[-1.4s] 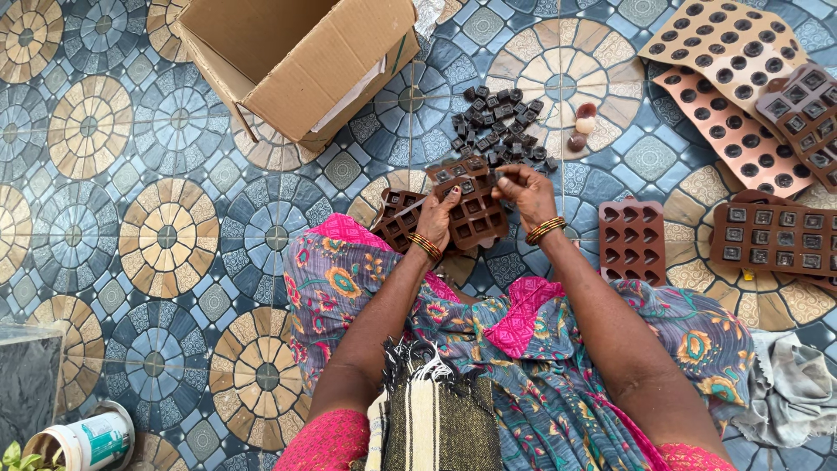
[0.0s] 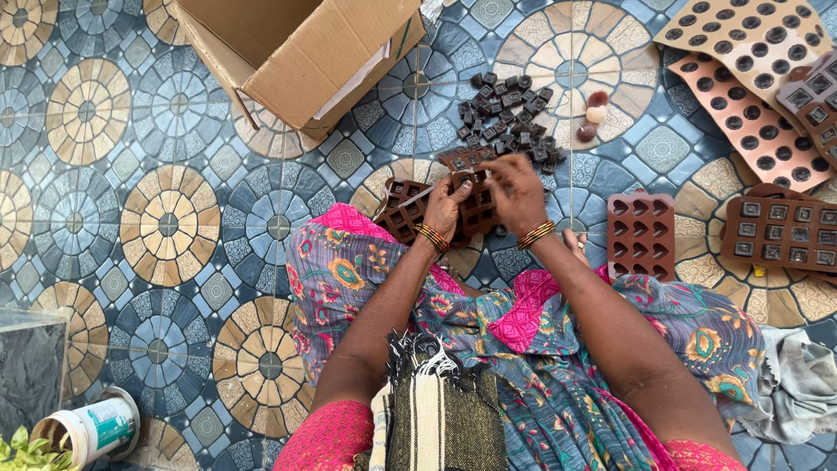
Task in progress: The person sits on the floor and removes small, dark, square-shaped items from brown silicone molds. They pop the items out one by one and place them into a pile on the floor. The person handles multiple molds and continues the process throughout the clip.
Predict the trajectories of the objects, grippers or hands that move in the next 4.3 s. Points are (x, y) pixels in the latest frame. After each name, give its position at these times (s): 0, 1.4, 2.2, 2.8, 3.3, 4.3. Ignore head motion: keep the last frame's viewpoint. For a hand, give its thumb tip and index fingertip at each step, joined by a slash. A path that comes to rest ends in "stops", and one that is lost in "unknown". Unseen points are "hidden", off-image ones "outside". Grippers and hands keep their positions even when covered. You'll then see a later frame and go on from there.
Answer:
brown silicone mold with square cavities: (472, 194) (487, 181) (476, 191) (477, 189) (475, 192) (470, 193)
left hand: (468, 184)/(466, 173) (480, 210)/(472, 171) (465, 189)/(465, 182) (455, 183)/(456, 180) (457, 180)/(456, 181) (449, 179)/(449, 180)
right hand: (489, 185)/(485, 169) (501, 171)/(508, 155) (472, 198)/(481, 174) (485, 185)/(486, 171) stops

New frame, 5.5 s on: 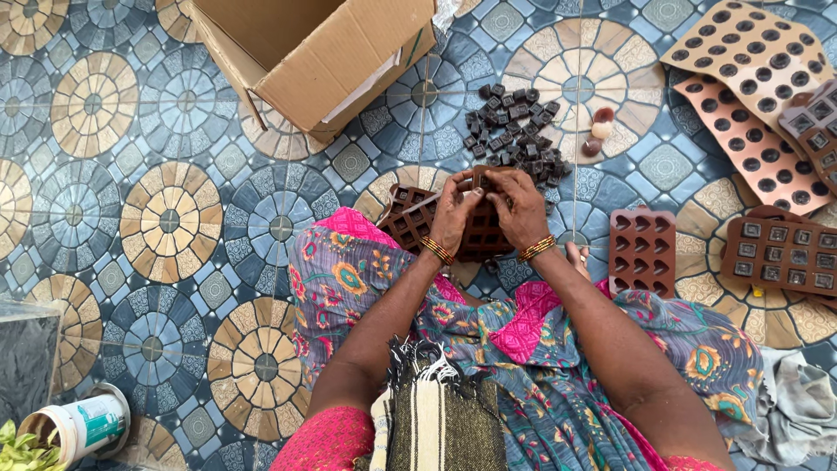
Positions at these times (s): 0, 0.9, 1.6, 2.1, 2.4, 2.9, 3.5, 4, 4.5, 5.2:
brown silicone mold with square cavities: (481, 217) (487, 225) (485, 219) (481, 219) (482, 224) (483, 226) (479, 217) (478, 220) (483, 220) (423, 203)
left hand: (477, 193)/(473, 175) (476, 198)/(476, 191) (465, 190)/(467, 185) (463, 186)/(465, 179) (481, 193)/(469, 178) (479, 193)/(468, 178) (467, 186)/(465, 175) (476, 190)/(472, 188) (474, 193)/(471, 183) (399, 171)/(377, 169)
right hand: (492, 195)/(490, 172) (487, 205)/(491, 185) (493, 188)/(499, 176) (491, 194)/(492, 172) (487, 200)/(488, 177) (492, 197)/(492, 180) (500, 188)/(503, 165) (494, 196)/(494, 170) (496, 192)/(491, 175) (518, 182)/(534, 151)

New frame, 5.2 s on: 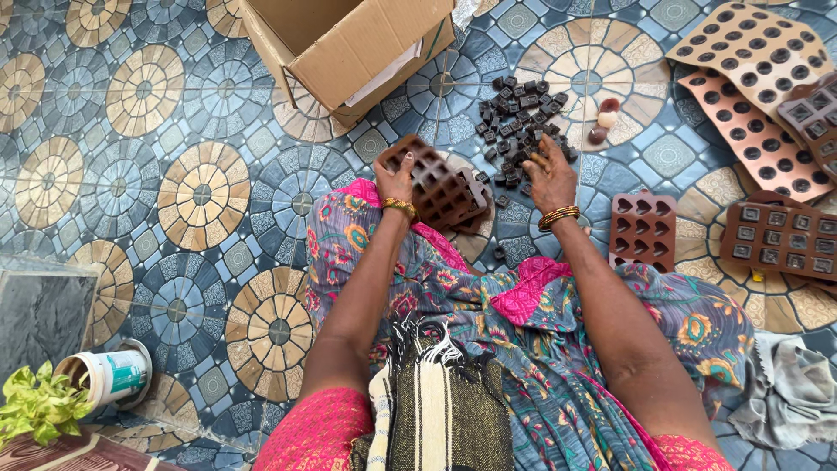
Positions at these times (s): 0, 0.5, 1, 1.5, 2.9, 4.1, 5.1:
brown silicone mold with square cavities: (434, 182) (435, 163) (391, 167) stops
brown silicone mold with square cavities: (785, 238) (785, 238) (785, 238) (785, 238) (785, 238) outside (832, 254)
long reddish-brown mold with filled heart cavities: hidden (836, 266) (836, 266) (836, 266) (836, 266) (836, 266) (810, 273)
left hand: (412, 153)/(392, 151) (472, 227)/(484, 204) (457, 207)/(464, 198) (468, 213)/(480, 205) (468, 205)/(476, 179) (435, 457)/outside (487, 227)/(488, 204)
right hand: (527, 166)/(543, 136) (503, 235)/(490, 226) (515, 252)/(495, 251) (487, 259)/(480, 251) (519, 222)/(498, 201) outside outside

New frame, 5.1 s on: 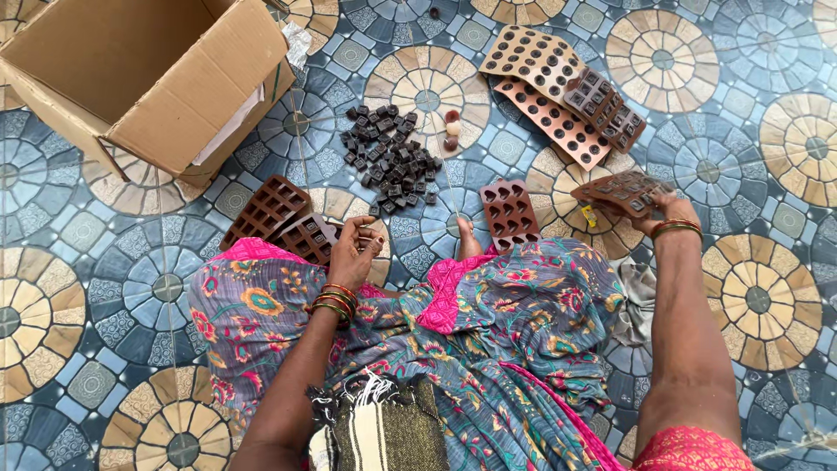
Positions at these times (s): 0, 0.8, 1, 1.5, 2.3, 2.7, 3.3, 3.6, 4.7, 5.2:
brown silicone mold with square cavities: (623, 191) (618, 200) (609, 180) (400, 201) (361, 210) (365, 212) (360, 212) (359, 211) (348, 209) (347, 209)
long reddish-brown mold with filled heart cavities: (620, 203) (604, 220) stops
left hand: (379, 243)/(373, 222) (385, 241)/(378, 222) (385, 232)/(383, 219) (378, 214)/(386, 202) (360, 218)/(356, 207) (357, 217)/(351, 204) (351, 221)/(336, 214) (348, 220)/(328, 214) (339, 217)/(325, 206) (336, 212)/(330, 199)
right hand: (648, 194)/(636, 182) (639, 198)/(654, 197) (624, 174)/(639, 163) (419, 188)/(426, 175) (382, 218)/(388, 202) (381, 218)/(388, 205) (388, 210)/(385, 200) (400, 189)/(403, 177) (389, 197)/(391, 179) (368, 224)/(372, 206)

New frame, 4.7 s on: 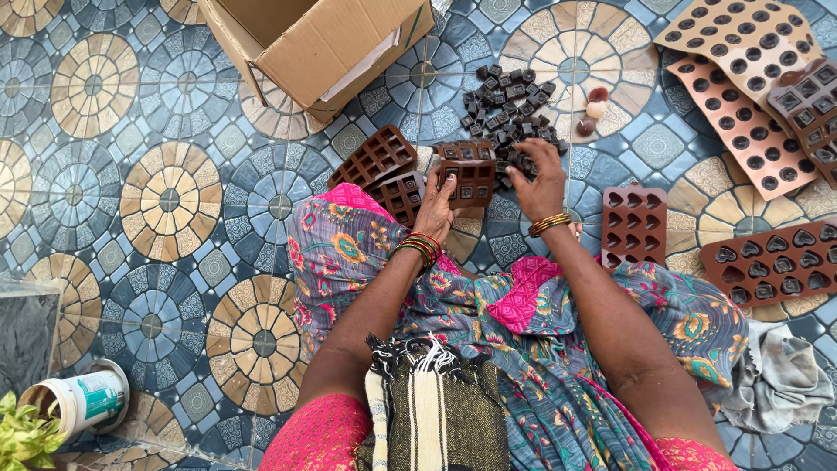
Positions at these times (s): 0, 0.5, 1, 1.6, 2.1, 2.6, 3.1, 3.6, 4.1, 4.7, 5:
left hand: (453, 179)/(443, 164) (452, 174)/(450, 160) (450, 177)/(443, 163) (466, 184)/(452, 164) (460, 185)/(444, 166) (467, 189)/(460, 174) (464, 194)/(457, 178) (474, 198)/(472, 187) (470, 202)/(472, 192) (470, 200)/(466, 188) (471, 194)/(472, 186)
right hand: (509, 171)/(518, 152) (481, 194)/(490, 176) (499, 182)/(501, 170) (473, 201)/(479, 179) (506, 174)/(512, 160) (471, 204)/(476, 182) (492, 184)/(493, 172) (481, 195)/(483, 177) (485, 193)/(487, 181) (482, 198)/(474, 176) (480, 200)/(476, 175)

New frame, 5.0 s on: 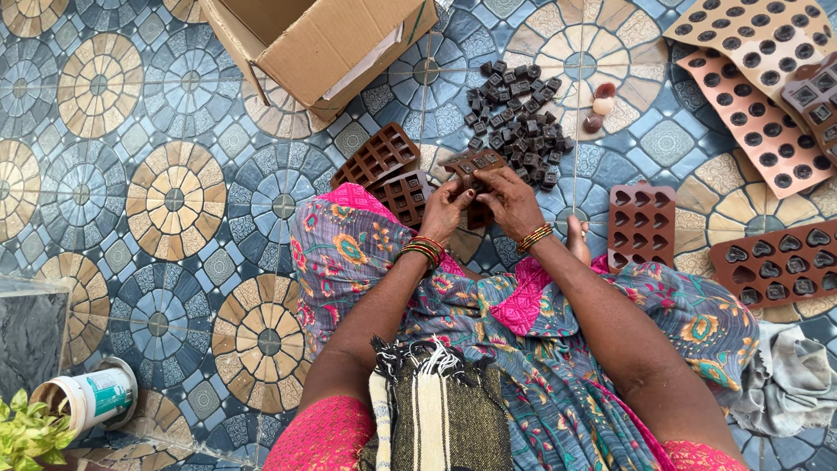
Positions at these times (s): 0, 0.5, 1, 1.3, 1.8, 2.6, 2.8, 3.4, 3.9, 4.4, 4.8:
left hand: (474, 193)/(475, 184) (470, 197)/(474, 192) (453, 180)/(458, 174) (455, 184)/(463, 185) (457, 185)/(466, 183) (453, 178)/(462, 170) (467, 182)/(467, 177) (476, 193)/(444, 168) (474, 192)/(458, 169) (472, 195)/(447, 169) (480, 201)/(465, 172)
right hand: (483, 199)/(478, 174) (483, 198)/(481, 180) (509, 177)/(509, 153) (481, 196)/(483, 175) (479, 202)/(485, 182) (501, 174)/(497, 177) (504, 172)/(506, 168) (499, 178)/(504, 172) (483, 191)/(490, 174) (500, 180)/(501, 172) (501, 176)/(501, 159)

